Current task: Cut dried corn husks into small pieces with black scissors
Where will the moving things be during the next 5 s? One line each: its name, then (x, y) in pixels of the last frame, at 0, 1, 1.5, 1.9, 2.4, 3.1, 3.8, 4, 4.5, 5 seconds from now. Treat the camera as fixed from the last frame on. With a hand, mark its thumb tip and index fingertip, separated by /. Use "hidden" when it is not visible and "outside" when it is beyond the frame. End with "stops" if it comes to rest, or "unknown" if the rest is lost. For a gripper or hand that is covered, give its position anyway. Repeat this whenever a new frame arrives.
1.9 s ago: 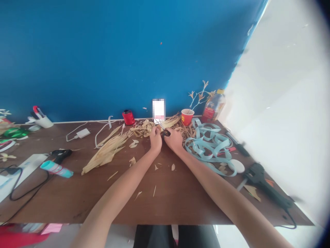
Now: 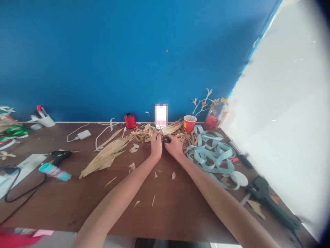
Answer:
black scissors: (165, 138) (165, 139) (166, 137) (170, 136) (174, 135) (169, 136) (164, 139) stops
small dried corn husk piece: (158, 133) (158, 133) (158, 133) (160, 134) (166, 132) (163, 132) (159, 132) stops
right hand: (167, 143)/(164, 139) (167, 143)/(164, 139) (168, 142)/(165, 140) (168, 138)/(167, 134) (172, 137)/(172, 131) (168, 140)/(166, 135) (166, 143)/(163, 139) stops

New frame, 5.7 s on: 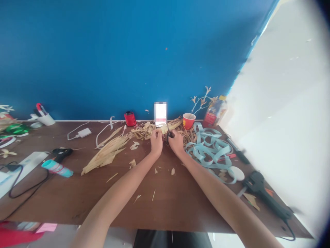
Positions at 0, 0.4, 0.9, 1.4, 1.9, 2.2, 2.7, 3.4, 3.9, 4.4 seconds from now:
small dried corn husk piece: (163, 130) (162, 130) (160, 129) (158, 131) stops

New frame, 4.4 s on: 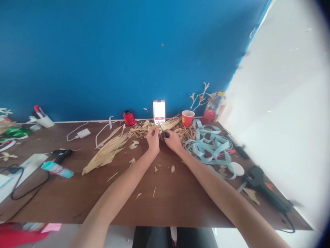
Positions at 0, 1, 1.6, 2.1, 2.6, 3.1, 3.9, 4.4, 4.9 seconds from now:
left hand: (158, 128)/(159, 129) (160, 128)/(159, 128) (159, 128)/(159, 128) (158, 127)/(158, 130) (156, 126)/(156, 130) (156, 127)/(155, 129) (154, 128)/(149, 123) (158, 129)/(159, 131) (158, 128)/(159, 131)

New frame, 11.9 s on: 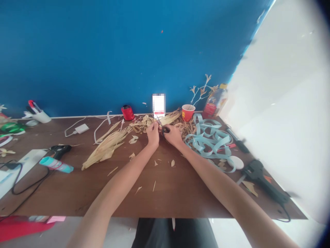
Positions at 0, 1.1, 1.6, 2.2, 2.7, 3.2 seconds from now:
small dried corn husk piece: (155, 123) (155, 123) (155, 123) (162, 122) (163, 123) (158, 123)

